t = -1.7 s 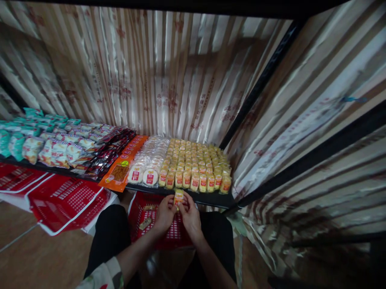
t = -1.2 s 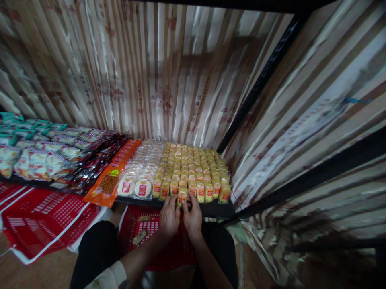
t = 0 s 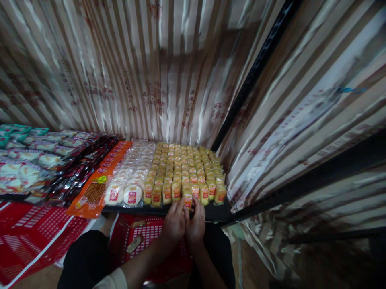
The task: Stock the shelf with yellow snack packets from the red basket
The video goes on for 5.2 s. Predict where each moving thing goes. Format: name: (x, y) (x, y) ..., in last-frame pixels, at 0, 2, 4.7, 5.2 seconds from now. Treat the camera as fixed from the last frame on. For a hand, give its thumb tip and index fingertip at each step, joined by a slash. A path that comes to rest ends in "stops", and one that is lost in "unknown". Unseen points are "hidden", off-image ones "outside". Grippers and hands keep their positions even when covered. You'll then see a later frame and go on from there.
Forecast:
yellow snack packet with red label: (188, 200) (187, 189) stops
left hand: (183, 212)/(184, 200) (188, 206)/(190, 196) unknown
right hand: (188, 207)/(192, 196) (190, 201)/(194, 189) unknown

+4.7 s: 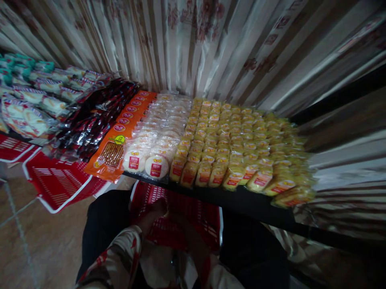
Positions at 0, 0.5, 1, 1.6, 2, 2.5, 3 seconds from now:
yellow snack packet with red label: hidden hidden (189, 218) (213, 240) (254, 225) (258, 196) (255, 193)

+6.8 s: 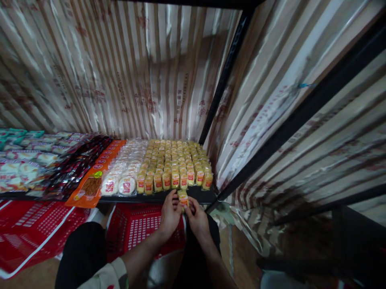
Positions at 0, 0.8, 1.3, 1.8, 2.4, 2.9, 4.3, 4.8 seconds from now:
yellow snack packet with red label: (183, 199) (193, 180) (191, 180) (191, 181) (190, 177) stops
left hand: (178, 204)/(176, 191) (186, 196)/(191, 183) (184, 196)/(190, 184) (181, 196)/(188, 184) (182, 199)/(190, 188) (178, 193)/(186, 184) (204, 191)/(210, 183) (203, 190)/(209, 183)
right hand: (185, 205)/(185, 199) (195, 185)/(196, 182) (193, 184)/(196, 179) (193, 183)/(196, 179) (195, 184)/(197, 178) (202, 183)/(210, 177) (215, 176)/(212, 171) (213, 173)/(208, 169)

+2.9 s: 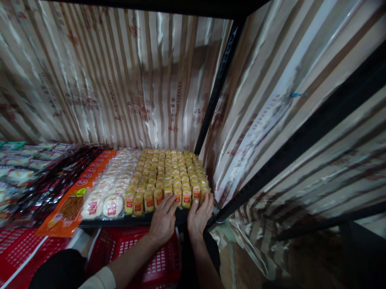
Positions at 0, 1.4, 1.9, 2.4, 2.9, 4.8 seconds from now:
left hand: (170, 214)/(179, 203) (200, 210)/(207, 200) (198, 208)/(205, 200) (198, 208)/(204, 201) (198, 209)/(204, 200) (196, 206)/(204, 198)
right hand: (198, 201)/(206, 193) (211, 192)/(208, 185) (209, 189)/(204, 183) (209, 181)/(207, 176) (209, 178)/(204, 173) (204, 167)/(199, 165)

